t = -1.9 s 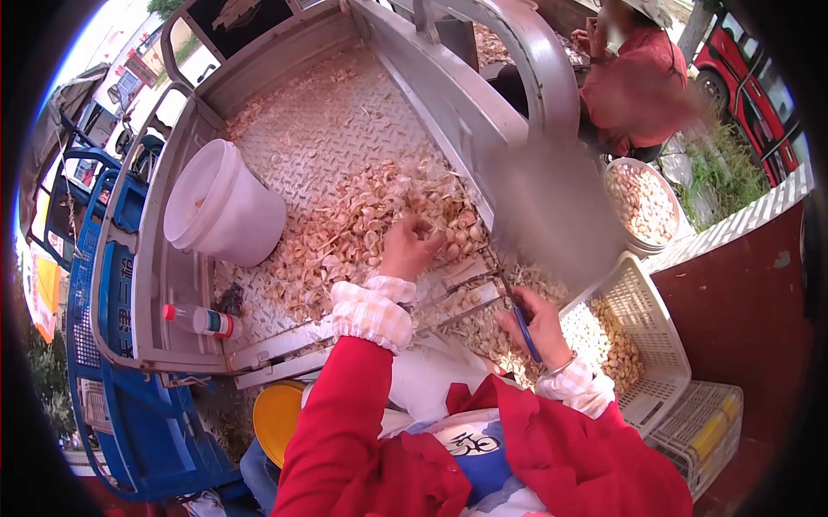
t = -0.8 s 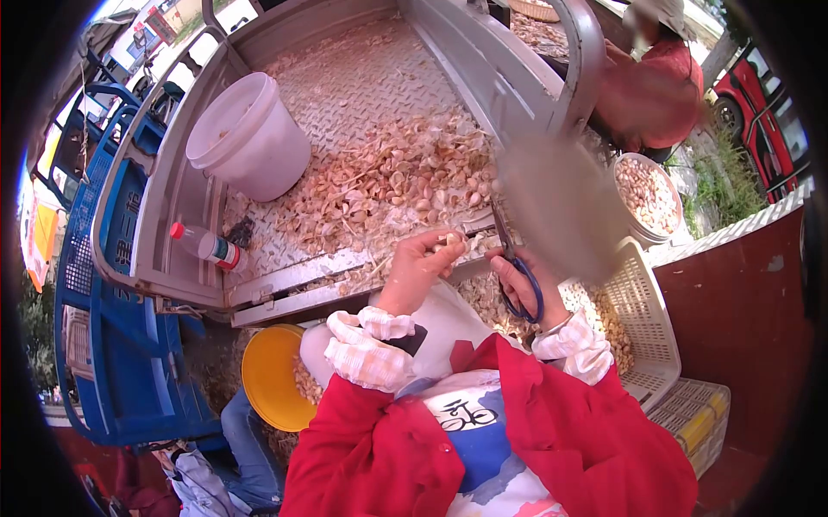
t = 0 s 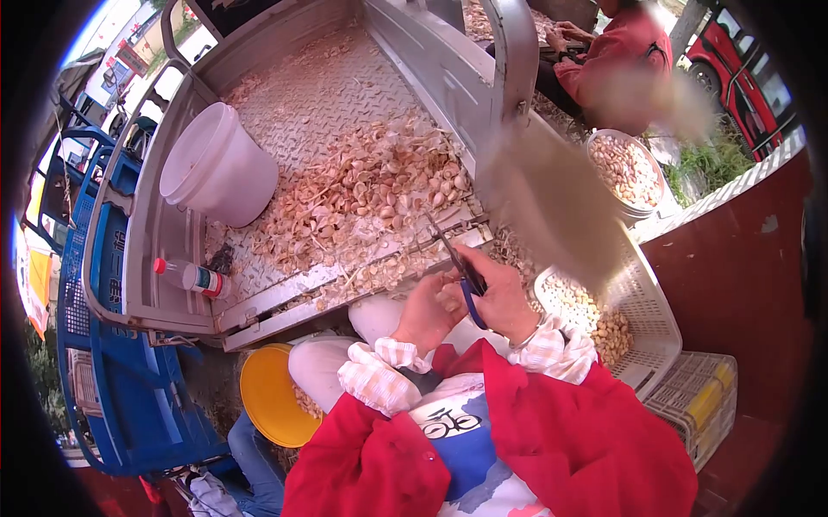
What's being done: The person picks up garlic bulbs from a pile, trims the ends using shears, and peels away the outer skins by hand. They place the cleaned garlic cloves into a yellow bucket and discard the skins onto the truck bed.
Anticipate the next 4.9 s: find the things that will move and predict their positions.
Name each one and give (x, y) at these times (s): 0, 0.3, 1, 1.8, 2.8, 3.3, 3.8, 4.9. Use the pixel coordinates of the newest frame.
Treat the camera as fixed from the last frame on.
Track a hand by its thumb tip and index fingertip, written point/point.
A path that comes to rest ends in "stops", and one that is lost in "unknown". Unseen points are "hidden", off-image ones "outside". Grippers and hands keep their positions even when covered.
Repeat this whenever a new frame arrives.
blue-handled shears: (463, 271) (586, 318) (519, 300) (494, 243) (486, 275) (504, 268) (486, 267) (512, 275)
garlic clove: hidden hidden hidden (425, 194) (405, 241) hidden hidden hidden
garlic clove: hidden hidden hidden hidden hidden (440, 196) (441, 234) hidden
left hand: (438, 275)/(456, 274) (463, 241)/(470, 239) (457, 195)/(457, 175) (418, 198)/(421, 191) (401, 240)/(407, 230) (431, 204)/(434, 192) (439, 241)/(445, 233) (445, 204)/(435, 195)
right hand: (452, 288)/(456, 249) (559, 317)/(580, 286) (504, 308)/(510, 278) (478, 267)/(493, 228) (475, 285)/(469, 279) (488, 282)/(490, 266) (469, 293)/(481, 249) (491, 282)/(499, 263)

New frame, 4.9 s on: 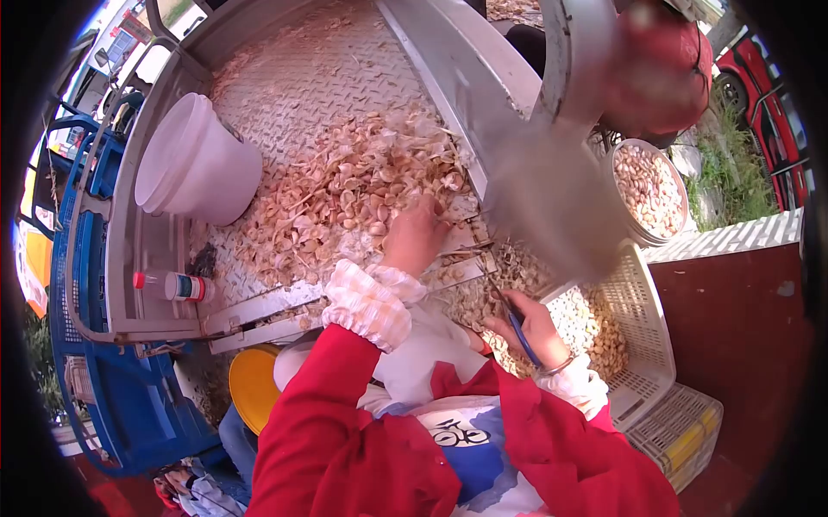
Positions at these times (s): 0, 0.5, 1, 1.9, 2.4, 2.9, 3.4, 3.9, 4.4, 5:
blue-handled shears: (512, 317) (513, 303) (480, 301) (514, 306) (494, 298) (466, 355) (468, 353) (474, 358) (467, 354) (463, 336)
garlic clove: hidden (425, 219) (428, 262) hidden hidden hidden hidden hidden hidden hidden
garlic clove: hidden hidden hidden hidden (439, 277) (399, 323) (400, 325) (410, 322) (407, 313) hidden
left hand: (445, 224)/(434, 212) (425, 228)/(427, 225) (430, 271)/(436, 267) (456, 227)/(453, 213) (437, 281)/(442, 273) (396, 331)/(398, 311) (397, 334)/(392, 314) (410, 333)/(406, 318) (412, 319)/(403, 311) (245, 398)/(248, 396)
right hand: (487, 324)/(500, 299) (487, 315)/(504, 281) (463, 313)/(473, 283) (494, 316)/(502, 299) (458, 296)/(477, 253) (440, 389)/(457, 329) (452, 366)/(460, 330) (450, 369)/(453, 348) (446, 373)/(451, 370) (442, 351)/(450, 331)

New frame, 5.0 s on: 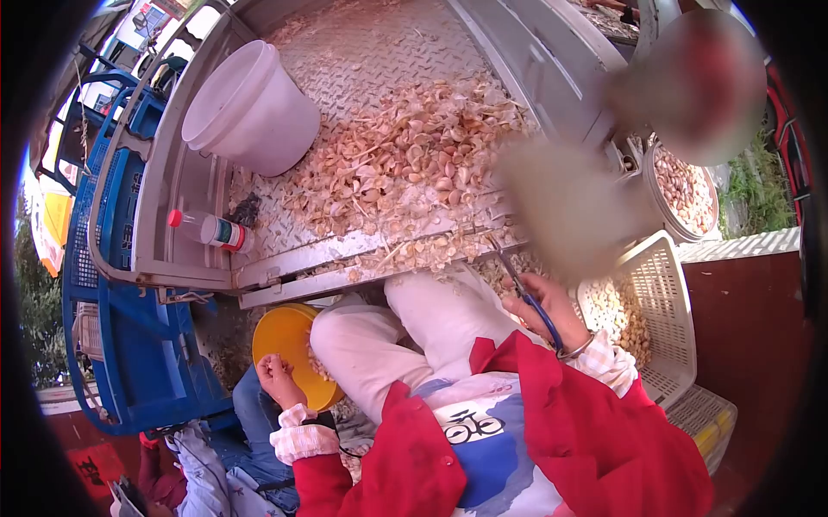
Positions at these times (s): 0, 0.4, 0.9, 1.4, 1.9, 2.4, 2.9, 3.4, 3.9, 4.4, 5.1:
blue-handled shears: (525, 292) (525, 285) (541, 276) (546, 276) (532, 281) (529, 285) (542, 258) (542, 266) (548, 261) (532, 277) (541, 267)
garlic clove: hidden hidden hidden hidden hidden hidden hidden hidden (461, 170) (482, 241) hidden
left hand: (273, 356)/(275, 355) (372, 271)/(365, 242) (453, 192)/(460, 176) (461, 191)/(461, 179) (481, 240)/(478, 227) (485, 247)/(483, 234) (441, 186)/(438, 176) (421, 174)/(427, 165) (461, 178)/(457, 169) (485, 247)/(483, 236) (458, 182)/(454, 183)
right hand: (505, 305)/(511, 289) (507, 292)/(513, 275) (524, 284)/(527, 269) (526, 285)/(537, 257) (521, 291)/(532, 259) (515, 296)/(518, 281) (521, 272)/(525, 250) (523, 276)/(523, 257) (527, 269)/(539, 244) (521, 285)/(530, 255) (518, 277)/(522, 257)

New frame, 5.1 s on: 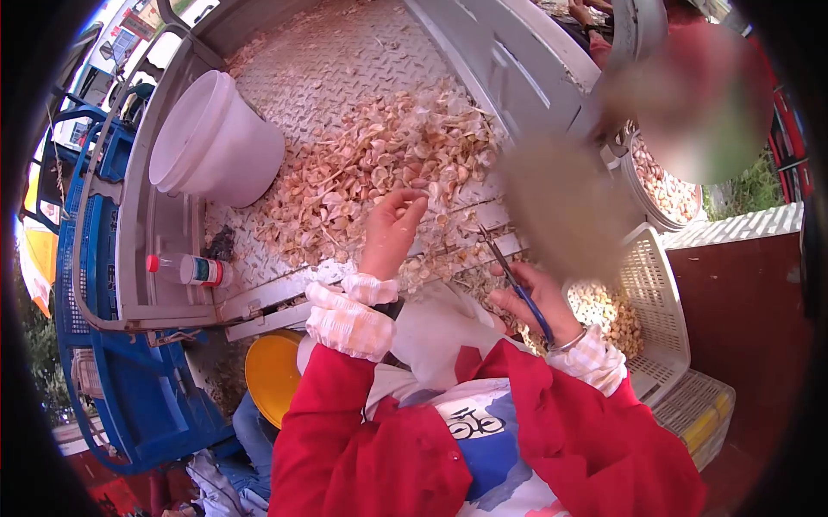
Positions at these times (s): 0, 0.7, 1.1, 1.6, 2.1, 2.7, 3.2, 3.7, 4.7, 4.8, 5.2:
blue-handled shears: (516, 284) (526, 281) (503, 285) (526, 275) (516, 265) (493, 316) (515, 291) (523, 274) (517, 271) (512, 278) (516, 300)
garlic clove: hidden (431, 181) (445, 244) hidden hidden hidden hidden hidden hidden hidden hidden
garlic clove: hidden hidden hidden hidden hidden hidden hidden (442, 174) (468, 222) (464, 236) (441, 275)
left hand: (424, 205)/(421, 204) (417, 184)/(434, 178) (429, 247)/(447, 242) (450, 193)/(440, 185) (450, 219)/(452, 214) (299, 397)/(291, 387) (448, 202)/(441, 189) (448, 179)/(447, 170) (468, 226)/(457, 221) (466, 242)/(454, 236) (454, 275)/(444, 271)
right hand: (493, 298)/(496, 275) (505, 293)/(515, 264) (485, 298)/(504, 256) (508, 283)/(520, 259) (505, 279)/(517, 247) (478, 325)/(482, 296) (502, 299)/(511, 273) (512, 283)/(518, 257) (501, 283)/(515, 256) (498, 287)/(510, 260) (479, 326)/(496, 290)

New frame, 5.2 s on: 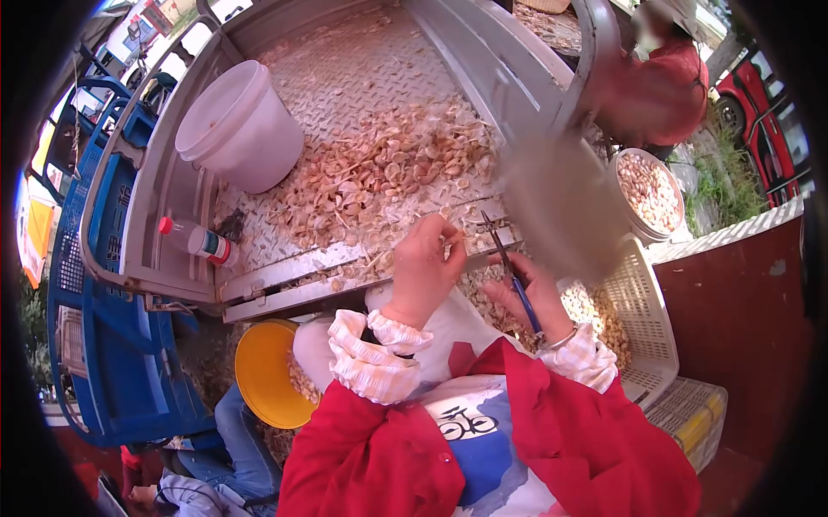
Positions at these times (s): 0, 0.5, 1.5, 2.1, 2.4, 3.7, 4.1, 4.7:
blue-handled shears: (512, 273) (499, 291) (521, 272) (509, 263) (496, 282) (499, 250) (503, 255) (514, 264)
garlic clove: hidden hidden hidden (441, 209) (436, 239) hidden hidden hidden
left hand: (459, 242)/(451, 237) (455, 254)/(446, 250) (428, 183)/(427, 173) (432, 211)/(435, 205) (445, 247)/(442, 228) (392, 193)/(388, 188) (374, 172)/(379, 178) (393, 178)/(388, 180)
right hand: (480, 293)/(495, 266) (476, 296)/(485, 274) (504, 278)/(512, 262) (488, 276)/(498, 250) (478, 295)/(488, 264) (479, 264)/(480, 246) (484, 270)/(485, 250) (492, 275)/(494, 254)

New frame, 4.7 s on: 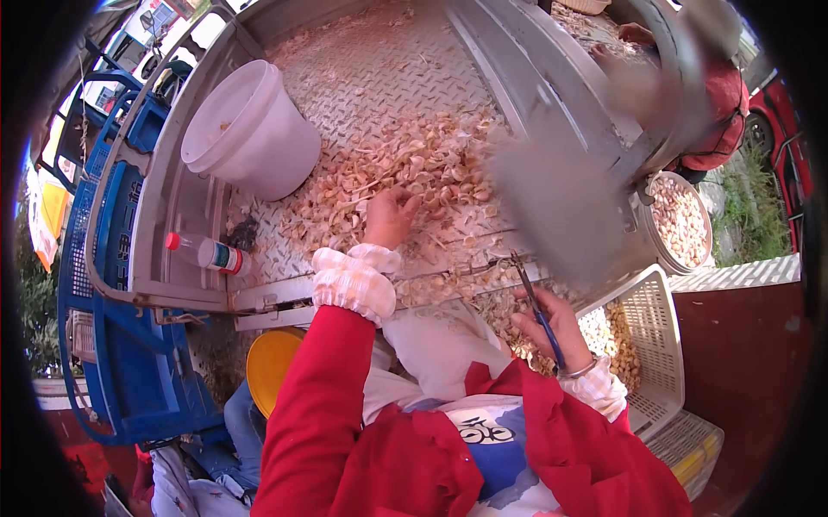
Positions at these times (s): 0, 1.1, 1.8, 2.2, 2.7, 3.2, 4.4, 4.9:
blue-handled shears: (537, 310) (521, 329) (535, 313) (522, 332) (522, 341) hidden (521, 302) (515, 335)
garlic clove: hidden hidden (447, 211) (476, 285) (481, 297) hidden hidden hidden
garlic clove: hidden hidden hidden hidden hidden hidden (479, 261) (470, 305)
left hand: (415, 200)/(410, 200) (397, 239)/(394, 224) (442, 215)/(447, 196) (478, 293)/(469, 278) (482, 306)/(473, 293) (631, 338)/(649, 303) (484, 273)/(477, 248) (475, 315)/(466, 296)
right hand: (513, 321)/(517, 297) (500, 336)/(504, 313) (510, 317)/(520, 288) (504, 345)/(515, 313) (499, 353)/(501, 336) (500, 365)/(499, 342) (508, 312)/(520, 279) (505, 338)/(506, 319)

